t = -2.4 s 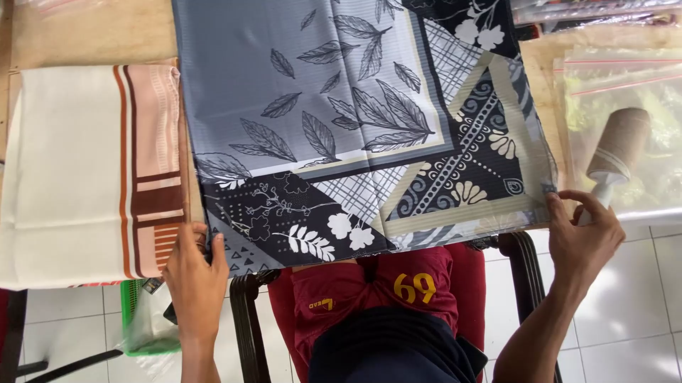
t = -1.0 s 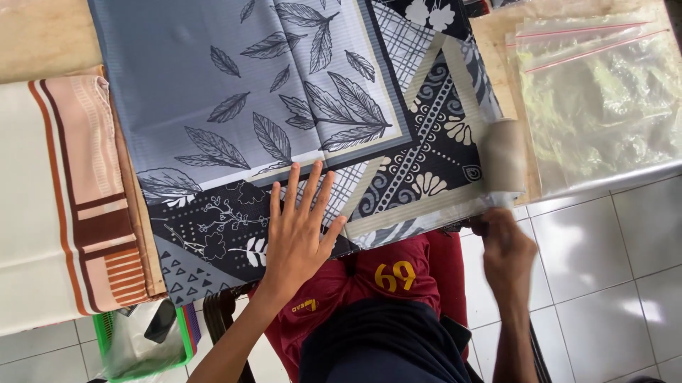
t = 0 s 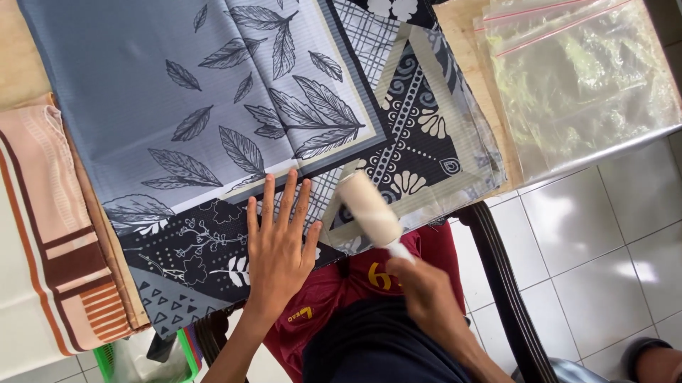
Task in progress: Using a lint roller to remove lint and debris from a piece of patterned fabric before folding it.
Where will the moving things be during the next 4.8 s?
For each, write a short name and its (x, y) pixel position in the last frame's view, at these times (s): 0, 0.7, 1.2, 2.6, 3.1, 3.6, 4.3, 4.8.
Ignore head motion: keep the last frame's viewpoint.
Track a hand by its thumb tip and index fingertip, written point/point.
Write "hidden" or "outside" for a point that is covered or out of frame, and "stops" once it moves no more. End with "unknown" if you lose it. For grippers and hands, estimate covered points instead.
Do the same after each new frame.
lint roller with white handle: (376, 218) (397, 212) (379, 226) (370, 211) (462, 164) (427, 168) (452, 159) (340, 134)
left hand: (321, 222)/(308, 179) (321, 222)/(308, 179) (322, 222)/(306, 180) (321, 222)/(305, 180) (321, 222)/(306, 180) (320, 222)/(304, 181) (321, 224)/(304, 182) (283, 144)/(281, 106)
right hand: (398, 275)/(387, 270) (417, 272)/(404, 262) (397, 283)/(388, 283) (391, 268)/(402, 244) (458, 220)/(475, 209) (430, 220)/(442, 204) (448, 212)/(461, 199) (366, 184)/(369, 166)

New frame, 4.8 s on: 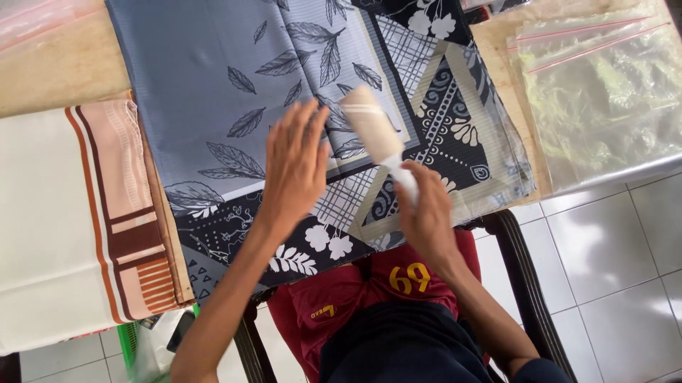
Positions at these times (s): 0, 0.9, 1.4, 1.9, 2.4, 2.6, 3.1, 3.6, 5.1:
lint roller with white handle: (378, 136) (377, 138) (490, 88) (446, 107) (366, 165) (450, 122) (370, 183) (476, 145) (376, 222)
left hand: (326, 142)/(327, 108) (320, 109)/(322, 77) stops
right hand: (398, 184)/(402, 167) (395, 188)/(398, 176) (479, 140)/(493, 125) (450, 156)/(457, 145) (389, 210)/(390, 201) (454, 172)/(460, 160) (393, 231)/(395, 213) (469, 198)/(480, 185) (397, 273)/(400, 253)

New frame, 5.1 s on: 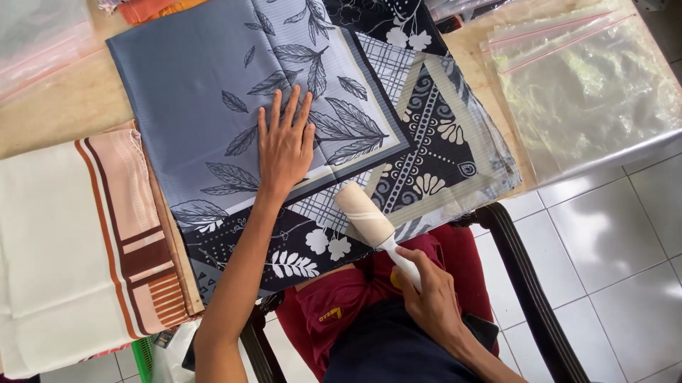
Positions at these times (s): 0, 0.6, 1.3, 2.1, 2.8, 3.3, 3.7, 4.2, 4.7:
lint roller with white handle: (372, 223) (455, 187) (431, 188) (293, 245) (340, 208) (259, 260) (332, 234) (186, 295) (287, 239)
left hand: (313, 125)/(310, 93) (311, 125)/(308, 94) (367, 200)/(362, 172) (309, 285)/(311, 278) (346, 251)/(341, 237) (279, 295)/(274, 297) (343, 272)/(338, 275) (213, 318)/(210, 332) (301, 278)/(298, 281)
right hand: (396, 271)/(397, 251) (460, 240)/(471, 229) (431, 245)/(443, 231) (322, 170)/(312, 168) (298, 136)/(295, 142) (290, 108)/(289, 114) (288, 105)/(285, 111) (288, 118)/(283, 115) (282, 131)/(263, 117)

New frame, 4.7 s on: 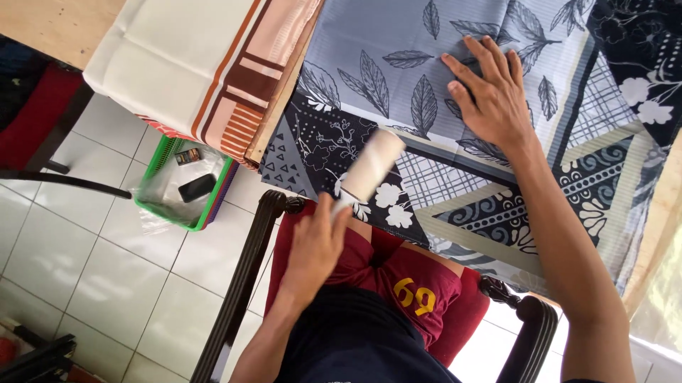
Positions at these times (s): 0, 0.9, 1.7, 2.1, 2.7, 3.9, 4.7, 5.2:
lint roller with white handle: (367, 174) (328, 165) (293, 149) (365, 179) (359, 170) (319, 130) (385, 174) (275, 137)
left hand: (350, 214)/(342, 214) (314, 204)/(307, 208) (291, 192)/(280, 200) (350, 220)/(341, 214) (345, 213)/(337, 209) (311, 182)/(305, 174) (361, 220)/(356, 210) (273, 191)/(267, 185)
right hand: (452, 83)/(444, 57) (455, 81)/(450, 57) (458, 79)/(453, 56) (458, 80)/(453, 55) (459, 81)/(454, 58) stops

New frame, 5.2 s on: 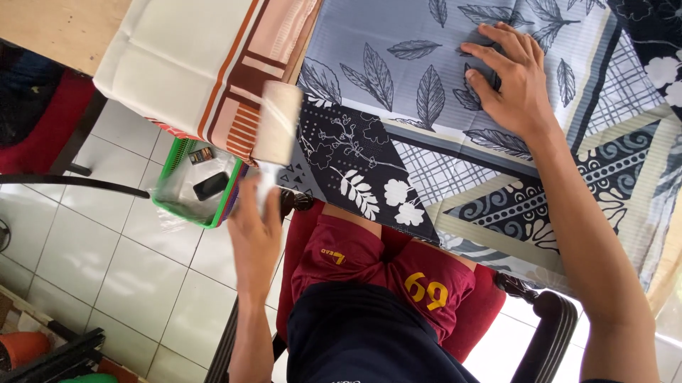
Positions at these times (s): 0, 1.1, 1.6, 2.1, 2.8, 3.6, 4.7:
lint roller with white handle: (275, 136) (425, 160) (299, 108) (375, 131) (397, 38) (360, 44) (357, 153)
left hand: (275, 191)/(268, 185) (398, 206)/(393, 194) (298, 155)/(293, 153) (358, 183)/(353, 166) (372, 123)/(371, 103) outside (382, 15)/(399, 1)
right hand: (469, 71)/(464, 47) (492, 51)/(482, 31) (470, 69)/(460, 37) (471, 69)/(461, 36) (391, 119)/(373, 100) (389, 64)/(389, 50) (408, 175)/(385, 151)

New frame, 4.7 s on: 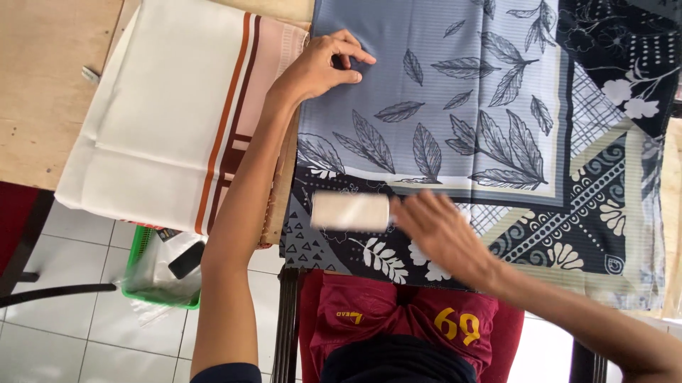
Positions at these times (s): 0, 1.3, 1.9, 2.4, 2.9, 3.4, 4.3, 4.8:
lint roller with white handle: (363, 212) (420, 142) (432, 217) (429, 237) (467, 156) (442, 263) (457, 217) (437, 278)
left hand: (360, 79)/(375, 65) (397, 90)/(409, 60) (396, 92)/(410, 67) (409, 118)/(431, 82) (435, 130)/(472, 100) (447, 119)/(467, 89) (476, 131)/(503, 96) (476, 131)/(501, 95)
right hand: (418, 222)/(394, 205) (450, 156)/(452, 141) (478, 211)/(478, 214) (469, 248)/(461, 235) (499, 175)/(507, 160) (477, 275)/(471, 254) (493, 223)/(492, 213) (474, 284)/(470, 269)

